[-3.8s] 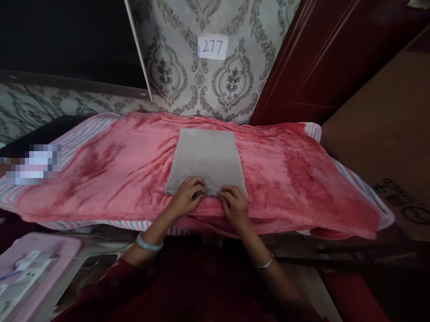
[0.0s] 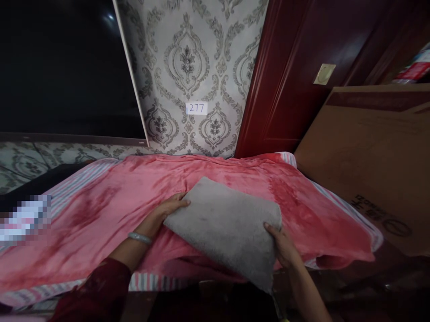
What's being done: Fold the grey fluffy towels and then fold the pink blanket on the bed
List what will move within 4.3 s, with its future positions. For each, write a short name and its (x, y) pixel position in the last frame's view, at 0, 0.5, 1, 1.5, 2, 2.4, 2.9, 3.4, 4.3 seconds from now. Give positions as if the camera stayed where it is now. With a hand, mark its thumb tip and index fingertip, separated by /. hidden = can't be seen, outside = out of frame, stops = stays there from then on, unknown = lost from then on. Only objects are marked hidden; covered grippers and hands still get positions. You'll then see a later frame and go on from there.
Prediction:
grey fluffy towel: (227, 228) (216, 196) (212, 207) (214, 210) (215, 212) (212, 211) (211, 207) stops
left hand: (191, 203)/(194, 194) (174, 197)/(175, 190) (179, 203)/(173, 207) (177, 206)/(174, 208) (179, 211)/(176, 209) (171, 202)/(167, 194) (197, 197)/(190, 185) (197, 196)/(191, 184) (215, 218)/(213, 200)
right hand: (263, 223)/(262, 219) (250, 184)/(249, 182) unknown

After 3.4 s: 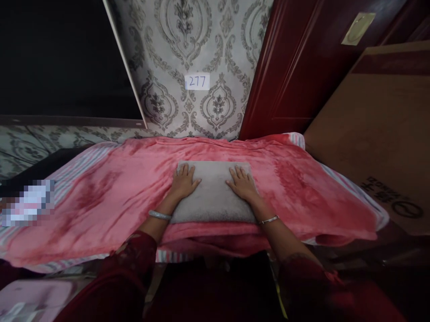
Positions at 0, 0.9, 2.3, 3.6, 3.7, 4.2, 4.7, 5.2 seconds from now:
left hand: (199, 179)/(193, 168) (218, 201)/(216, 183) (197, 173)/(192, 164) (250, 201)/(251, 187) stops
right hand: (226, 181)/(230, 169) (220, 189)/(220, 176) (221, 189)/(221, 178) (265, 194)/(262, 198) (265, 193)/(262, 198) (267, 192)/(266, 198) (266, 198)/(266, 202) (267, 202)/(266, 203)

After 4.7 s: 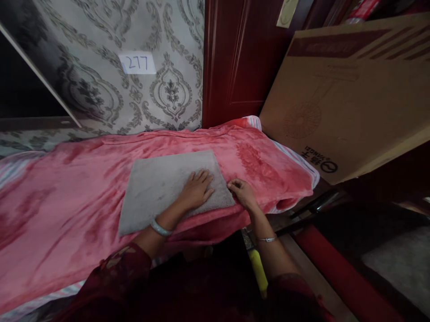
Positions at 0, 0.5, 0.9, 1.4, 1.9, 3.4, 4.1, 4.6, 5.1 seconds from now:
right hand: (226, 184)/(229, 187) (228, 188)/(229, 188) (229, 187)/(230, 189) (232, 191)/(231, 195) (233, 191)/(233, 194) (233, 192)/(233, 195) (235, 198)/(235, 202) stops

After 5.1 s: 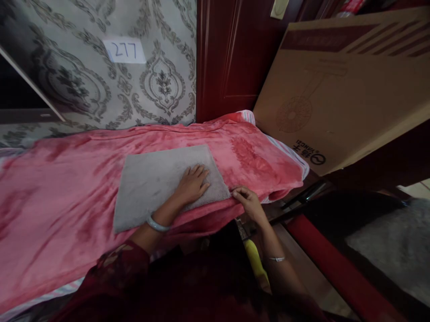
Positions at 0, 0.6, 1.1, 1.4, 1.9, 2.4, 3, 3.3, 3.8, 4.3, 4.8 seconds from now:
left hand: (208, 184)/(208, 172) (207, 183)/(208, 173) (228, 197)/(230, 197) (228, 195)/(228, 199) (226, 201)/(232, 196) (213, 207)/(220, 192) (203, 204)/(210, 198) (181, 211)/(190, 205) (130, 220)/(134, 207) (144, 224)/(139, 206) (174, 181)/(169, 168)
right hand: (233, 192)/(233, 196) (234, 196)/(232, 197) (235, 197)/(233, 199) (234, 198)/(232, 201) (238, 211)/(235, 221) (232, 201)/(230, 194) (227, 194)/(227, 194) (228, 192)/(227, 191) (223, 187)/(221, 179) (195, 204)/(189, 191) (181, 170)/(181, 159)

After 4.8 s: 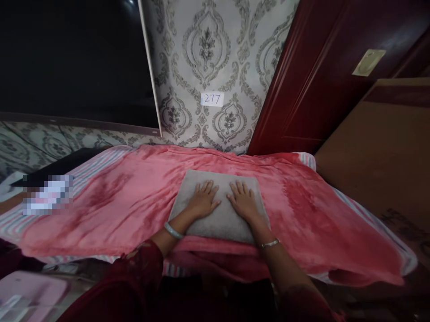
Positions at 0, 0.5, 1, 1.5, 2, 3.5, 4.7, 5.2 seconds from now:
left hand: (221, 201)/(219, 187) (199, 185)/(195, 175) (225, 205)/(219, 192) (219, 228)/(215, 206) (190, 210)/(185, 199) (217, 191)/(212, 183) (186, 197)/(182, 186) (187, 177)/(183, 172)
right hand: (229, 192)/(231, 182) (228, 196)/(230, 185) (233, 195)/(232, 184) (235, 210)/(232, 198) (254, 198)/(257, 187) (266, 190)/(260, 183) (264, 190)/(258, 185) (254, 191)/(257, 187)

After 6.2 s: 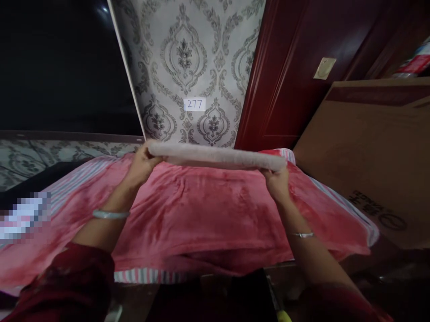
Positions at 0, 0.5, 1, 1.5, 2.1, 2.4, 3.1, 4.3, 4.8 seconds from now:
grey fluffy towel: (215, 157) (208, 209) stops
left hand: (168, 159)/(163, 149) (150, 225)/(162, 219) (200, 215)/(202, 199) (197, 203)/(201, 192) (180, 187)/(179, 179) (178, 185)/(174, 177) (178, 182)/(173, 185) (178, 181)/(175, 187) (190, 190)/(190, 181)
right hand: (258, 169)/(261, 164) (263, 226)/(255, 222) (221, 217)/(220, 202) (215, 204)/(214, 192) (232, 197)/(238, 187) (239, 195)/(245, 187) (240, 191)/(241, 182) (238, 189)/(238, 190) (221, 193)/(223, 182)

